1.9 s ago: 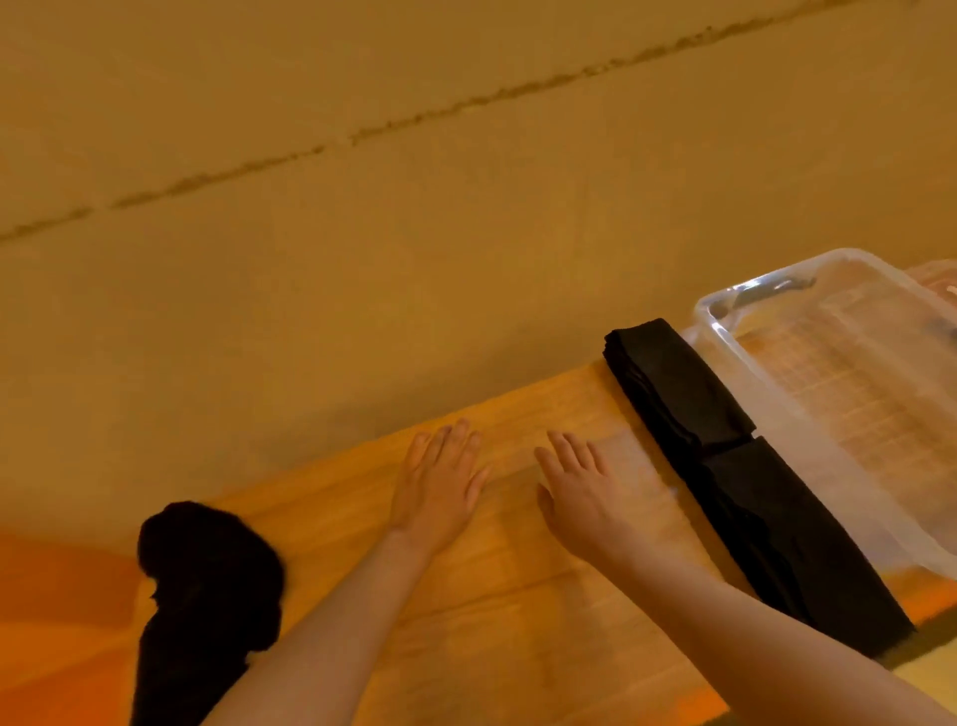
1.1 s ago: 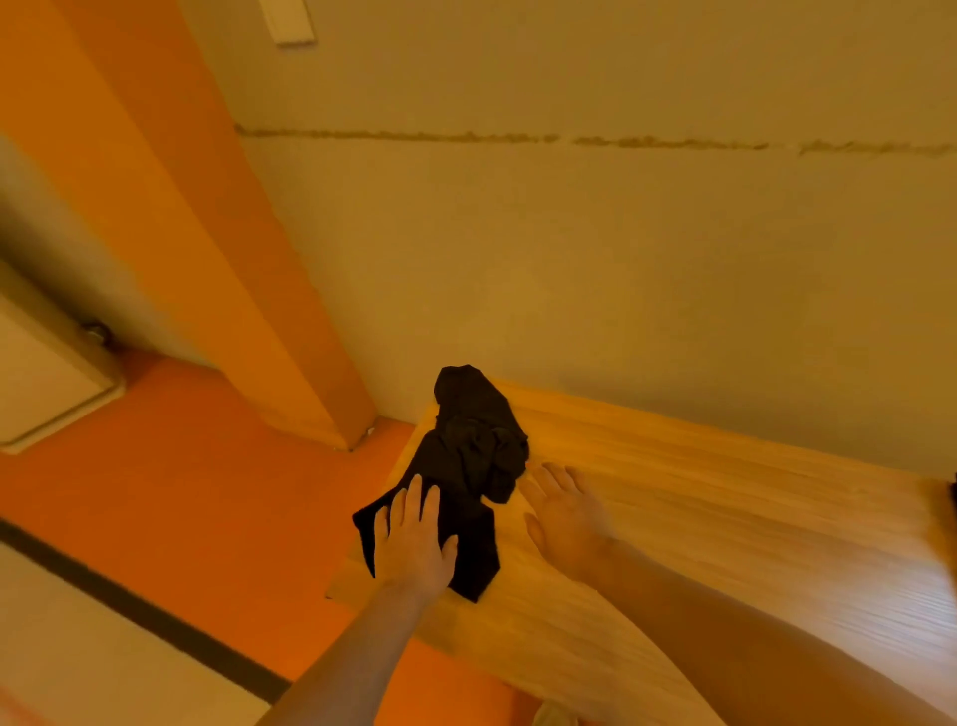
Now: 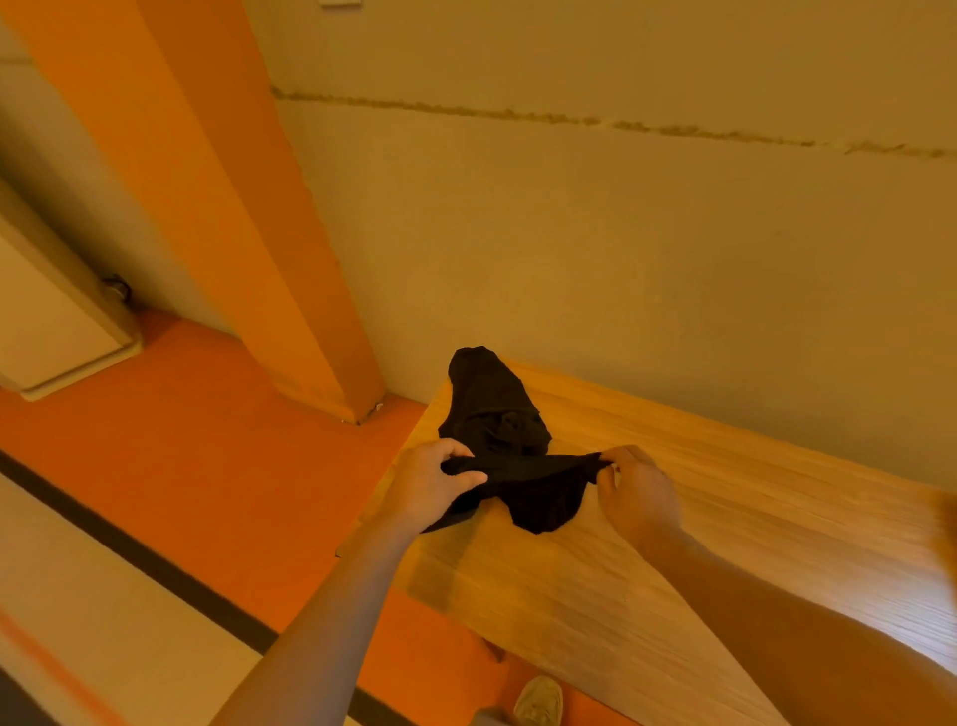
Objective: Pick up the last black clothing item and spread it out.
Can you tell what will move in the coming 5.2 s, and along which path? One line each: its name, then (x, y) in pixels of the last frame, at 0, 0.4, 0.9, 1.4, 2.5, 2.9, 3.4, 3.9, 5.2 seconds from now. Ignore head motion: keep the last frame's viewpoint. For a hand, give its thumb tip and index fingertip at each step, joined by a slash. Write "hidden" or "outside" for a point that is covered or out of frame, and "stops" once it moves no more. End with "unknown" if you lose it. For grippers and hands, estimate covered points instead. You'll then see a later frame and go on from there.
black sleeveless shirt: (501, 449) (517, 448) (514, 436) (497, 423) (528, 458) (528, 464) (526, 467) (528, 469) (525, 448)
left hand: (484, 468)/(478, 464) (531, 455)/(535, 431) (421, 401)/(412, 401) (334, 334)/(353, 336) (540, 419)/(547, 417) (547, 416)/(551, 420) (538, 424)/(552, 408) (548, 426)/(554, 424) (560, 360)/(561, 352)
right hand: (607, 464)/(601, 452) (545, 450)/(526, 431) (594, 417)/(599, 412) (603, 424)/(608, 430) (563, 420)/(553, 412) (559, 419)/(555, 399) (555, 422)/(545, 416) (563, 422)/(558, 419) (551, 386)/(536, 375)

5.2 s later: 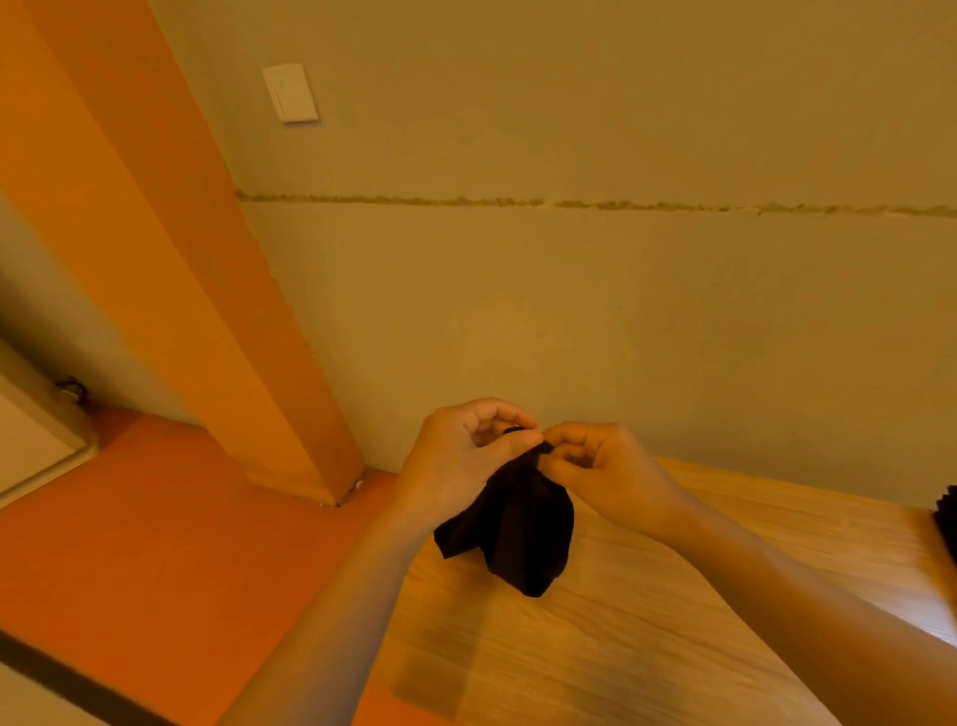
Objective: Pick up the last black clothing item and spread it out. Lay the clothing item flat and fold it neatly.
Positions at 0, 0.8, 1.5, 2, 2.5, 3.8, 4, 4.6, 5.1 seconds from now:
black sleeveless shirt: (516, 521) (613, 389) (811, 202) (827, 309) (787, 553) (727, 659) (728, 659) (717, 641) (715, 622)
left hand: (539, 434)/(540, 426) (669, 207)/(688, 200) (596, 17)/(597, 33) (592, 197)/(606, 200) (493, 578)/(514, 568) outside outside (655, 553)/(637, 510) (642, 522)/(617, 479)
right hand: (534, 459)/(518, 450) (768, 234)/(748, 239) outside outside outside outside outside (843, 593)/(854, 556) (850, 539)/(864, 509)

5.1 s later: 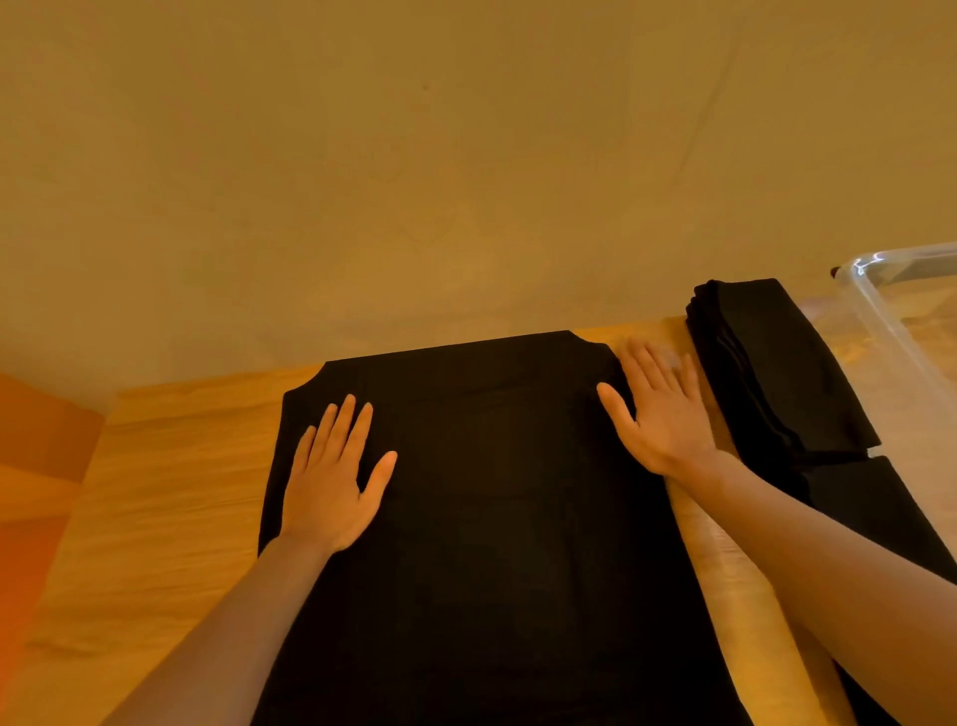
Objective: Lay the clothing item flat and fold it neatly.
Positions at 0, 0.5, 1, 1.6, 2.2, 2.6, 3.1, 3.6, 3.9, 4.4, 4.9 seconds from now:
black sleeveless shirt: (486, 531) (485, 524) (479, 550) (478, 569) (478, 576) (470, 588) outside (457, 683) (463, 553) (474, 451) (468, 447)
left hand: (388, 450)/(360, 400) (384, 452)/(357, 408) (379, 533)/(369, 475) outside outside outside outside outside (208, 488)/(209, 490) (288, 367)/(283, 372) (389, 455)/(370, 408)
right hand: (605, 385)/(622, 340) (592, 403)/(598, 355) (618, 492)/(604, 448) (731, 717)/(712, 650) (726, 678)/(739, 689) (756, 705)/(742, 682) outside (769, 725)/(760, 723) (691, 432)/(687, 425) (603, 315)/(605, 318) (552, 415)/(549, 371)

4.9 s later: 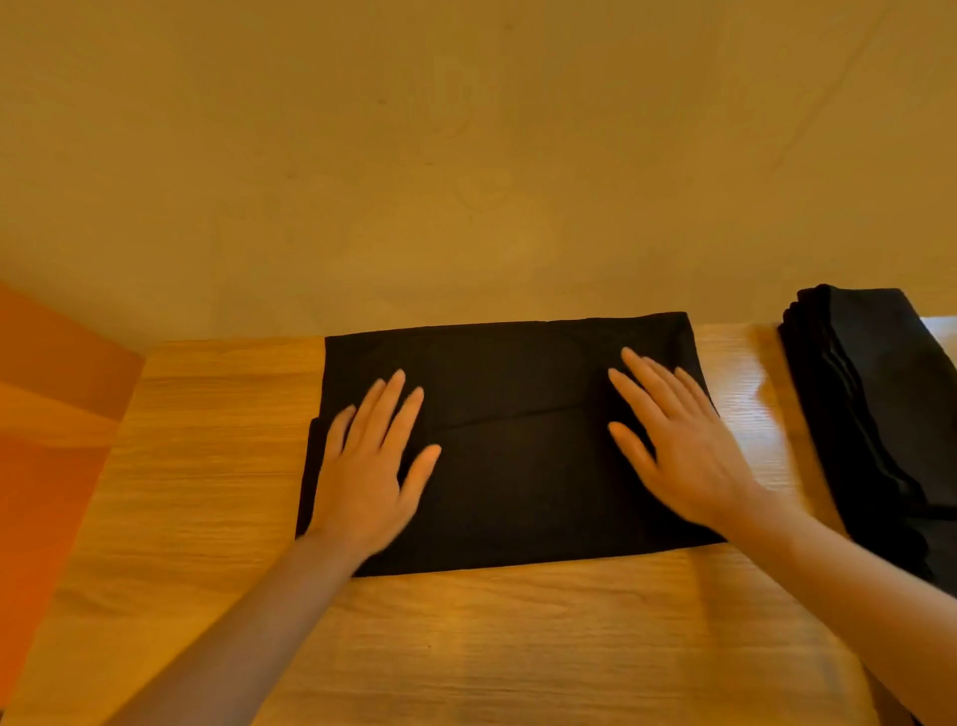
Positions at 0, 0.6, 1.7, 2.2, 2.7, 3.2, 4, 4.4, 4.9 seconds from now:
black sleeveless shirt: (516, 446) (526, 568) (535, 576) (544, 559) (558, 596) (550, 619) (536, 623) (516, 536) (510, 531)
left hand: (430, 445)/(413, 391) (417, 634)/(384, 548) (476, 424)/(437, 361) (462, 400)/(421, 342) (467, 443)/(426, 387) (387, 518)/(385, 481) (311, 495)/(311, 477) (296, 355)/(287, 345) (432, 458)/(422, 401)
right hand: (615, 423)/(615, 371) (655, 629)/(674, 542) (597, 388)/(617, 335) (585, 392)/(594, 333) (606, 431)/(609, 375) (752, 553)/(733, 503) (776, 519)/(766, 496) (731, 344)/(736, 342) (600, 432)/(616, 376)

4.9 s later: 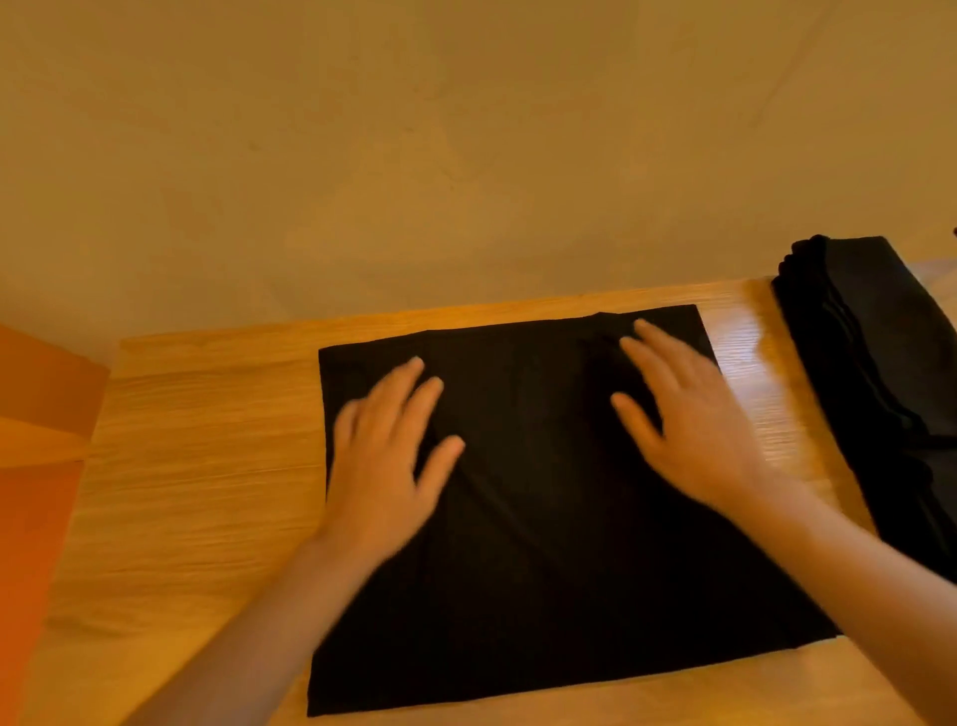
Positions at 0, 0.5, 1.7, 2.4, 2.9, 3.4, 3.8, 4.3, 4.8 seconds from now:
black sleeveless shirt: (538, 501) (552, 509) (568, 489) (572, 498) (566, 515) (557, 549) (568, 586) (609, 636) (615, 608)
left hand: (452, 436)/(434, 379) (463, 479)/(436, 401) (492, 492)/(454, 401) (464, 609)/(431, 528) (422, 643)/(387, 559) outside/(378, 672) outside outside (266, 656)/(273, 632)
right hand: (617, 394)/(628, 338) (648, 414)/(666, 357) (657, 441)/(677, 371) (691, 589)/(699, 511) (744, 634)/(734, 546) outside/(755, 638) outside/(781, 677) outside (916, 638)/(915, 625)

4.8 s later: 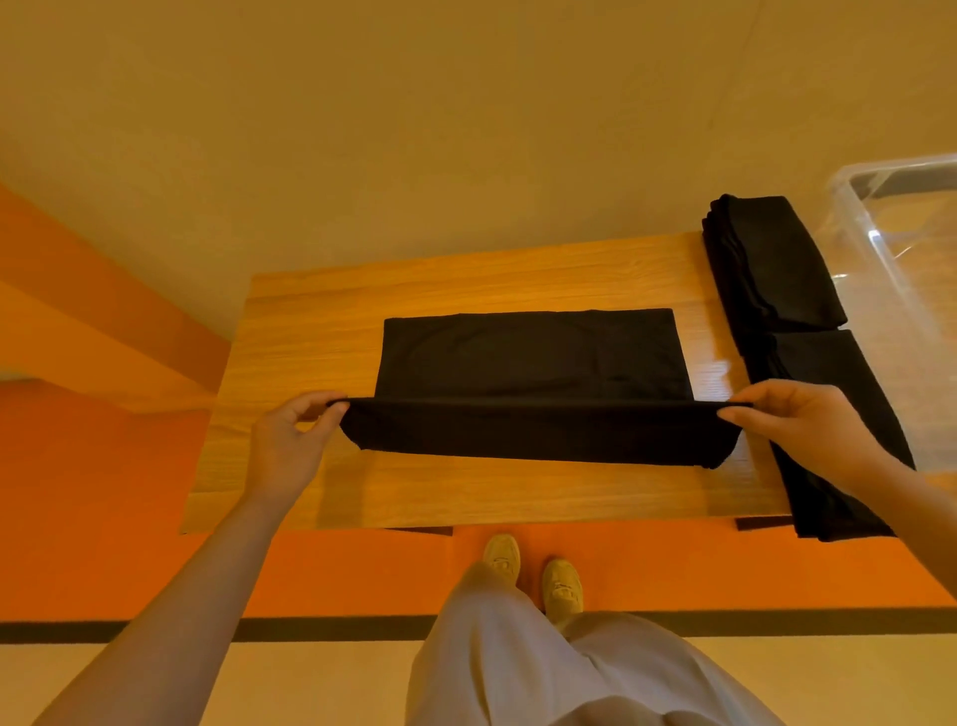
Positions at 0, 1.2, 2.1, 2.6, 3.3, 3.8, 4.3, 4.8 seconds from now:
black sleeveless shirt: (535, 389) (507, 294) (505, 281) (510, 280) (504, 303) (526, 306) (533, 250) (531, 90)
left hand: (341, 405)/(345, 395) (483, 257)/(484, 257) (509, 282)/(507, 270) (517, 292)/(521, 276) (525, 252)/(509, 250) (544, 253)/(551, 254) (495, 155)/(507, 160) outside
right hand: (728, 418)/(724, 407) (551, 258)/(552, 256) (525, 285)/(524, 279) (531, 291)/(525, 287) (518, 299)/(517, 296) (523, 313)/(523, 308) (623, 256)/(625, 251) outside

